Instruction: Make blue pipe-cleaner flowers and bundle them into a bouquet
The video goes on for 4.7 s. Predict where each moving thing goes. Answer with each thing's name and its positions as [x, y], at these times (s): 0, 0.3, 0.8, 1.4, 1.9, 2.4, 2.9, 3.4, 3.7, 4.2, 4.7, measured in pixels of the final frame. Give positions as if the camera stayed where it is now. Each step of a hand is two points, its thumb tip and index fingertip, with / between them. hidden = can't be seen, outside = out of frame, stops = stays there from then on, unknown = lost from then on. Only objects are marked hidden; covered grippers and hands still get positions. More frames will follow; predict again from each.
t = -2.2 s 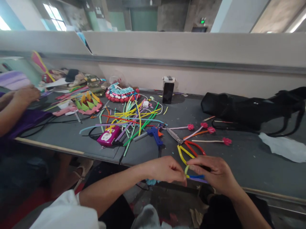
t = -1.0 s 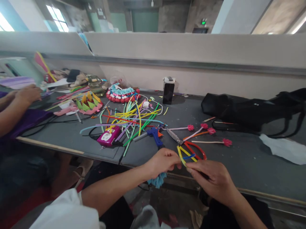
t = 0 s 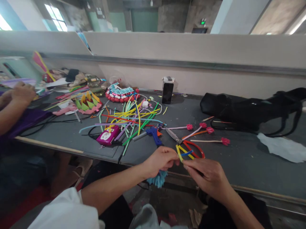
blue pipe-cleaner flower bouquet: [170, 165] [170, 166] [167, 165] [170, 177] [170, 175] [170, 167] [169, 175] [170, 168] [170, 167] [169, 176] [168, 170]
left hand: [178, 158]/[178, 165] [181, 164]/[180, 173] [182, 158]/[178, 158] [187, 180]/[183, 179] [181, 172]/[180, 176] [180, 159]/[179, 159] [178, 176]/[178, 180] [180, 154]/[178, 157] [179, 156]/[178, 159] [183, 180]/[179, 182] [180, 166]/[182, 169]
right hand: [189, 167]/[182, 165] [189, 164]/[188, 169] [186, 164]/[182, 163] [185, 168]/[185, 171] [189, 172]/[188, 177] [187, 162]/[186, 166] [186, 171]/[187, 176] [188, 163]/[185, 164] [187, 163]/[185, 164] [184, 170]/[186, 173] [197, 169]/[188, 161]

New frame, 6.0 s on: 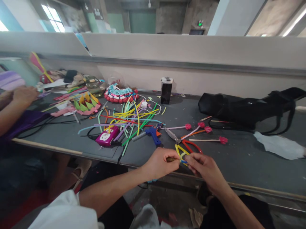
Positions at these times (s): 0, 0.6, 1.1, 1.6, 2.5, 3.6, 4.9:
blue pipe-cleaner flower bouquet: [168, 167] [168, 168] [173, 175] [183, 223] outside outside outside
left hand: [178, 163]/[180, 167] [180, 165]/[181, 168] [184, 164]/[182, 164] [199, 216]/[200, 219] outside outside outside
right hand: [186, 157]/[188, 166] [186, 158]/[185, 160] [193, 167]/[189, 169] [202, 202]/[203, 206] outside/[205, 227] outside outside

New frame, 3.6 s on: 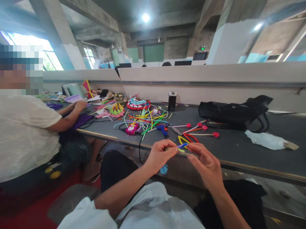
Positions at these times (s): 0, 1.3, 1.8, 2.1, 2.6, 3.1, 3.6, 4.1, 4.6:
blue pipe-cleaner flower bouquet: [172, 156] [167, 159] [168, 171] [168, 171] [168, 168] [168, 158] [169, 163] [167, 168] [170, 160]
left hand: [180, 149]/[178, 153] [175, 162]/[176, 165] [177, 167]/[177, 169] [179, 165]/[177, 168] [181, 165]/[178, 166] [176, 164]/[180, 167] [180, 164]/[179, 166] [180, 163]/[177, 164] [181, 159]/[180, 163]
right hand: [188, 156]/[187, 149] [181, 160]/[178, 158] [182, 166]/[180, 167] [185, 164]/[180, 163] [183, 165]/[179, 162] [183, 160]/[179, 158] [182, 163]/[181, 162] [182, 162]/[181, 161] [184, 160]/[184, 160]

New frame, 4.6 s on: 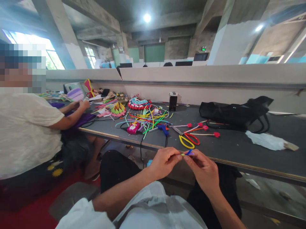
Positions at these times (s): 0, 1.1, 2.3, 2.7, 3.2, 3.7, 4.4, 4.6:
blue pipe-cleaner flower bouquet: [171, 158] [176, 150] [174, 158] [175, 160] [171, 169] [173, 155] [169, 154] [167, 150]
left hand: [183, 157]/[181, 161] [184, 151]/[185, 149] [184, 153]/[185, 155] [186, 156]/[185, 159] [188, 163]/[184, 167] [187, 158]/[184, 163] [183, 154]/[182, 157] [177, 144]/[179, 145]
right hand: [186, 158]/[185, 158] [188, 149]/[190, 153] [188, 156]/[188, 156] [188, 158]/[189, 157] [188, 161]/[191, 163] [187, 158]/[187, 158] [189, 150]/[187, 146] [188, 142]/[187, 137]

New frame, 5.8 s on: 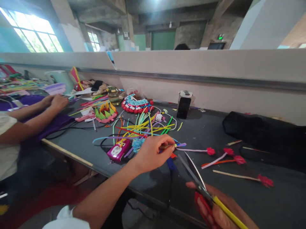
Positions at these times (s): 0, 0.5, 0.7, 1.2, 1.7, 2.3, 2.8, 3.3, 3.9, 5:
blue pipe-cleaner flower bouquet: [160, 146] [161, 151] [161, 152] [161, 152] [161, 153] [160, 156] [161, 157] [162, 153] [163, 151] [175, 170]
scissors with red and yellow handles: [209, 196] [207, 197] [206, 199] [207, 199] [207, 205] [207, 212] [207, 217] [212, 212] [213, 204] [202, 190]
left hand: [174, 149]/[176, 150] [174, 155]/[181, 158] [174, 155]/[181, 160] [174, 157]/[180, 161] [172, 162]/[177, 167] [173, 168]/[175, 174] [173, 167]/[176, 170] [176, 160]/[180, 162] [180, 153]/[182, 153] [186, 156]/[183, 155]
right hand: [209, 202]/[188, 189] [206, 208]/[189, 192] [205, 209]/[189, 195] [212, 212]/[191, 198] [205, 219]/[193, 204] unknown

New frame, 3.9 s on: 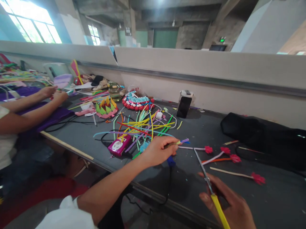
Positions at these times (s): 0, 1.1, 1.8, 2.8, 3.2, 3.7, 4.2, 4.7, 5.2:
blue pipe-cleaner flower bouquet: [164, 146] [176, 163] [177, 162] [175, 163] stops
scissors with red and yellow handles: [212, 192] [200, 180] [201, 183] [199, 183] stops
left hand: [181, 148]/[182, 148] [187, 150]/[184, 150] stops
right hand: [201, 191]/[202, 176] [193, 180]/[199, 167] [193, 181]/[195, 168] [191, 186]/[188, 171] [191, 185]/[190, 174] [191, 187]/[189, 174] [191, 185]/[190, 174] [190, 186]/[186, 175] [190, 187]/[187, 175]

